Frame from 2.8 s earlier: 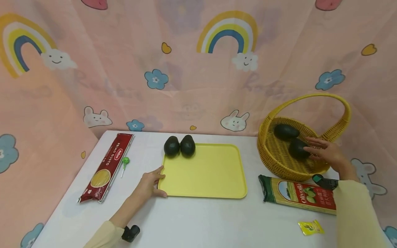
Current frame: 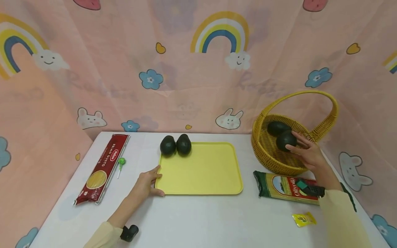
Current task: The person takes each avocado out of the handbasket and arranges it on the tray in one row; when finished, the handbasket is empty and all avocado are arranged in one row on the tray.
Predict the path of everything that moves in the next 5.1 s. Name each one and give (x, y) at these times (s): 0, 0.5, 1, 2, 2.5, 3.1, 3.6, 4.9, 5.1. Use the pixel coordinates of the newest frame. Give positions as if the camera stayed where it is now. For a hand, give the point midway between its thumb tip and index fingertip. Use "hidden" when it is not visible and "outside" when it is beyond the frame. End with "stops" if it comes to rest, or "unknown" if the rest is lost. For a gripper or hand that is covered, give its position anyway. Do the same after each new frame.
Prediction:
dark green avocado: (287, 142) (283, 143) (275, 143) (245, 144) (227, 147) (219, 148) (211, 145) (200, 145) (201, 145)
right hand: (294, 137) (291, 138) (283, 140) (252, 142) (235, 147) (227, 147) (218, 144) (208, 143) (209, 143)

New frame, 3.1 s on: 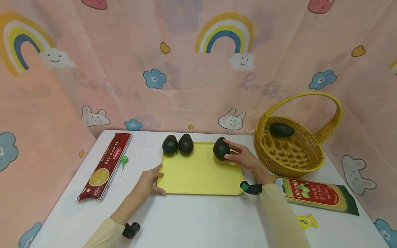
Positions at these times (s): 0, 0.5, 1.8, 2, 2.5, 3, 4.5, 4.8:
dark green avocado: (221, 149) (213, 145) (202, 145) stops
right hand: (229, 148) (220, 144) (210, 143) (211, 143) (209, 143) (212, 143) (272, 138) (282, 133)

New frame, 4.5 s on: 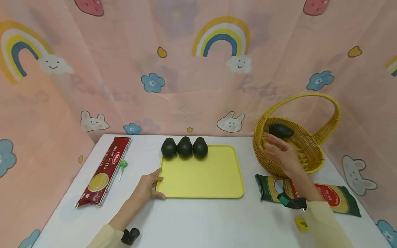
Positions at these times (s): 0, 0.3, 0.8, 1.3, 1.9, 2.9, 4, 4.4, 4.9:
dark green avocado: (281, 131) (281, 131) (281, 131) (279, 132) (268, 134) (269, 140) stops
right hand: (271, 139) (281, 134) (284, 132) (288, 129) (272, 130) (275, 134) (281, 137) stops

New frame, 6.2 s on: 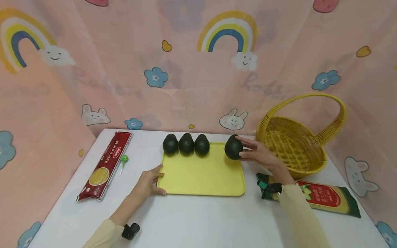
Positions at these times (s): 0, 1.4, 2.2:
dark green avocado: (234, 147) (219, 145) (218, 145)
right hand: (242, 146) (228, 141) (231, 142)

